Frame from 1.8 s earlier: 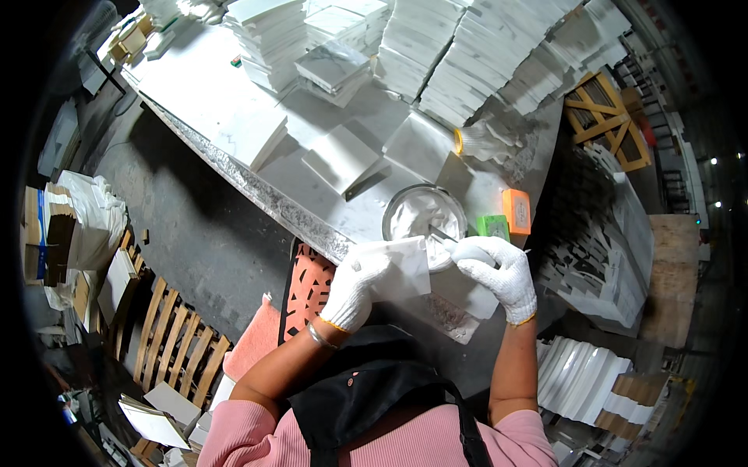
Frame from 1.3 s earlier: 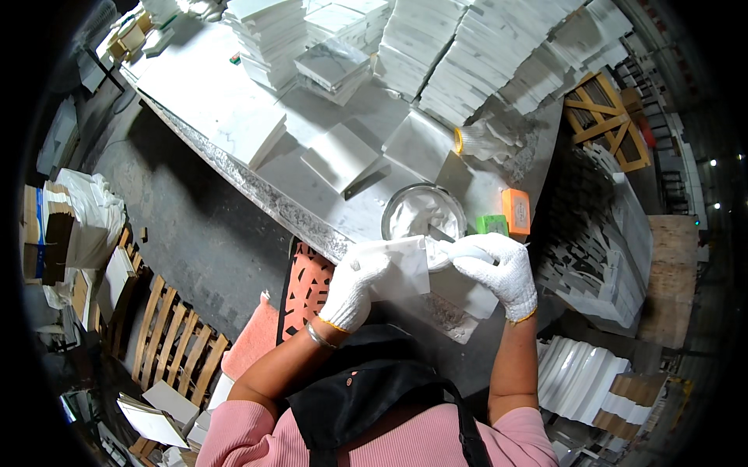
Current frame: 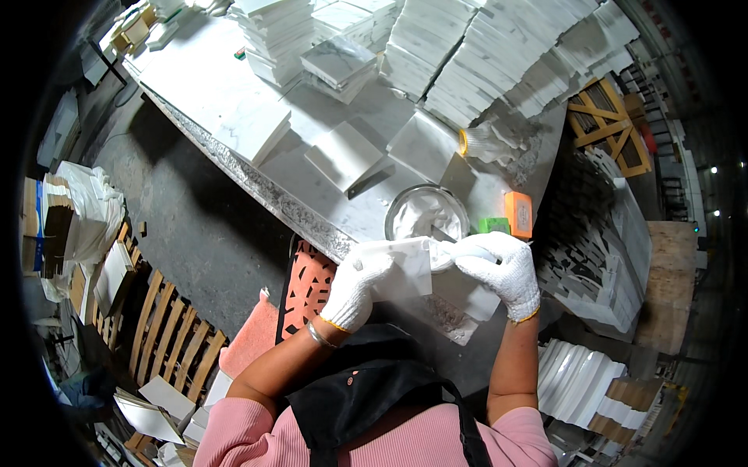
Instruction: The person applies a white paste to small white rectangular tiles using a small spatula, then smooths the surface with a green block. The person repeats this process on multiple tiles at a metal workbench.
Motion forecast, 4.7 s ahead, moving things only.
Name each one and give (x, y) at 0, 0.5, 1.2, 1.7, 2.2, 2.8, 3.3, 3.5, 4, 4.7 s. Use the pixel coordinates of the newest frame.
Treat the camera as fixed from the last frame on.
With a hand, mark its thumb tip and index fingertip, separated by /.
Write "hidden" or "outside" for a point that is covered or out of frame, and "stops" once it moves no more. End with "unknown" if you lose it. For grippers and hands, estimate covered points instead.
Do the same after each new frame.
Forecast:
small white marble tile: (401, 267) (401, 268) (397, 267) (416, 224) (388, 252) (397, 263) stops
flat metal spatula blade: (444, 233) (444, 233) (444, 233) (444, 233) (452, 233) (455, 238) (452, 246) (455, 242) (456, 244) (454, 236)
small white squeeze bottle: (451, 251) (457, 249) (465, 184) stops
left hand: (386, 261)/(390, 250) (385, 262)/(389, 251) (382, 259)/(390, 246) (408, 237)/(409, 205) (368, 241)/(374, 226) (374, 254)/(380, 240) (374, 253)/(381, 242) (375, 254)/(381, 242) (378, 251)/(388, 243) (380, 251)/(390, 241)
right hand: (463, 263)/(462, 246) (466, 264)/(467, 245) (457, 196)/(465, 177) (485, 232)/(491, 219) (467, 244)/(466, 232) (477, 251)/(472, 241) (475, 264)/(473, 248) (478, 263)/(477, 246) (476, 265)/(477, 250) (468, 246)/(469, 238)

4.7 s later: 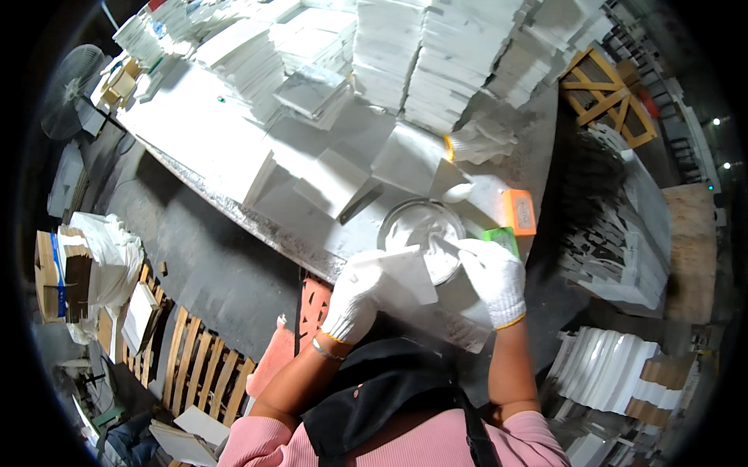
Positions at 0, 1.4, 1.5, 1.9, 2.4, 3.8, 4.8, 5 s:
small white squeeze bottle: (458, 193) (452, 251) (451, 251) (451, 252) (451, 251) (451, 252) (457, 193) (457, 192)
right hand: (466, 253)/(466, 245) (467, 266)/(467, 244) (467, 265)/(467, 243) (467, 264)/(467, 243) (467, 263)/(469, 243) (468, 264)/(467, 244) (456, 204)/(457, 184) (478, 214)/(480, 192)

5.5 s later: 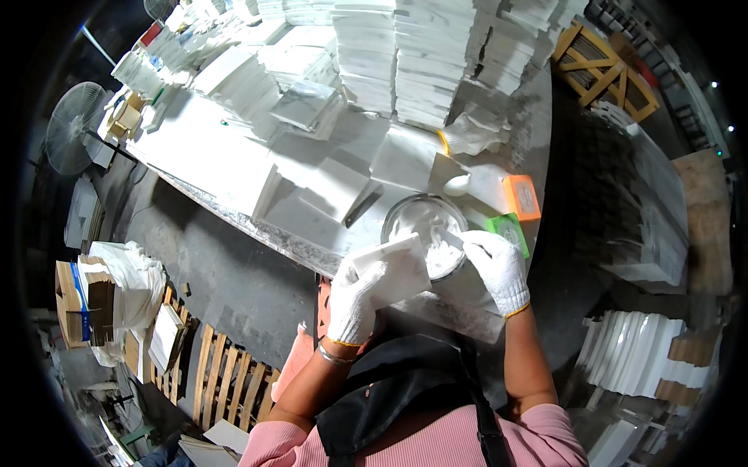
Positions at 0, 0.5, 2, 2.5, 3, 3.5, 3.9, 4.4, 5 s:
small white marble tile: (394, 270) (394, 270) (487, 295) (500, 301) (498, 292) stops
flat metal spatula blade: (452, 239) (451, 236) (527, 293) (535, 308) (520, 298) (514, 302) (519, 298) (507, 303) (518, 298)
left hand: (380, 267)/(378, 249) (381, 266)/(379, 249) (490, 290)/(491, 287) (503, 296)/(517, 264) (480, 318)/(496, 270) stops
right hand: (469, 247)/(466, 236) (472, 245)/(467, 235) (528, 309)/(529, 302) (534, 323)/(534, 318) (525, 312)/(527, 298) (509, 321)/(514, 306) (520, 317)/(521, 304) stops

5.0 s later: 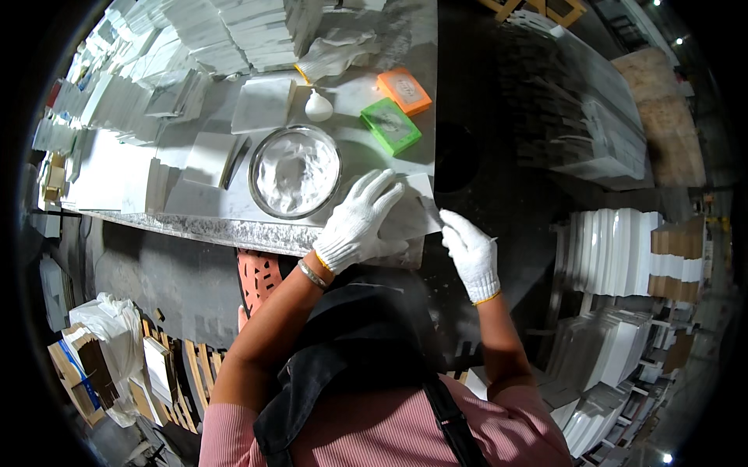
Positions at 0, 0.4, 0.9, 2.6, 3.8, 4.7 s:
flat metal spatula blade: (430, 210) (397, 231) (452, 208) (410, 212) (438, 201) (420, 204)
left hand: (398, 243)/(398, 186) (397, 244)/(399, 184) (415, 231)/(423, 167) (405, 209)/(393, 182) (409, 221)/(390, 196) (408, 213)/(392, 196)
right hand: (442, 233)/(439, 217) (423, 241)/(419, 226) (455, 229)/(451, 222) (450, 223)/(431, 205) (449, 237)/(449, 208) (457, 221)/(448, 203)

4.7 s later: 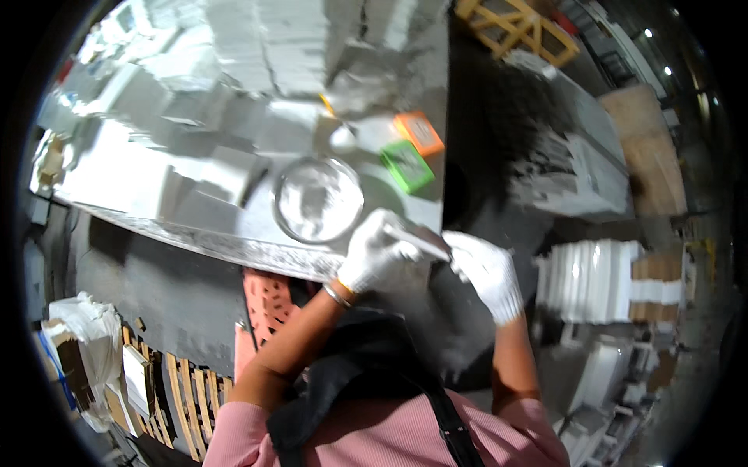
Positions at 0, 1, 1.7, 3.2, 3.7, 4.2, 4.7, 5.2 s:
flat metal spatula blade: (430, 239) (416, 234) (423, 260) (445, 271) (420, 243) (414, 240) (431, 255) (430, 254)
right hand: (462, 256)/(455, 240) (447, 239)/(436, 223) (452, 260)/(438, 248) (458, 266)/(460, 258) (447, 240)/(433, 225) (439, 240)/(427, 227) (453, 253)/(440, 241) (458, 253)/(445, 240)

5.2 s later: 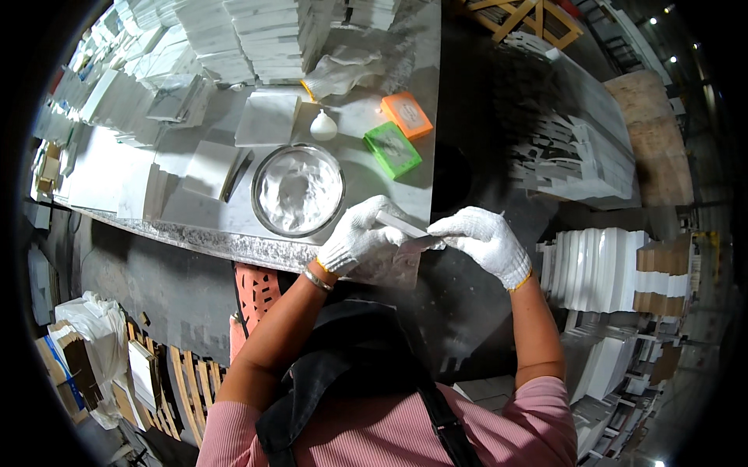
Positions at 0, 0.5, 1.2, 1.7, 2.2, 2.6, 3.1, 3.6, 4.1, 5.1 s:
flat metal spatula blade: (418, 243) (423, 228) (427, 234) (424, 225) (464, 219) (445, 226) (425, 235) (427, 235) (426, 229) (424, 223)
left hand: (403, 239)/(400, 223) (406, 240)/(400, 218) (407, 241)/(402, 221) (408, 242)/(400, 219) (411, 225)/(407, 196) (411, 229)/(416, 188) (403, 260)/(399, 204) (403, 260)/(401, 206) (406, 257)/(405, 204) (393, 240)/(404, 200)
right hand: (449, 242)/(434, 228) (452, 246)/(442, 228) (445, 261)/(444, 232) (447, 252)/(444, 230) (472, 247)/(474, 221) (461, 242)/(457, 231) (448, 247)/(441, 233) (446, 252)/(441, 237) (446, 249)/(440, 232) (437, 242)/(434, 225)

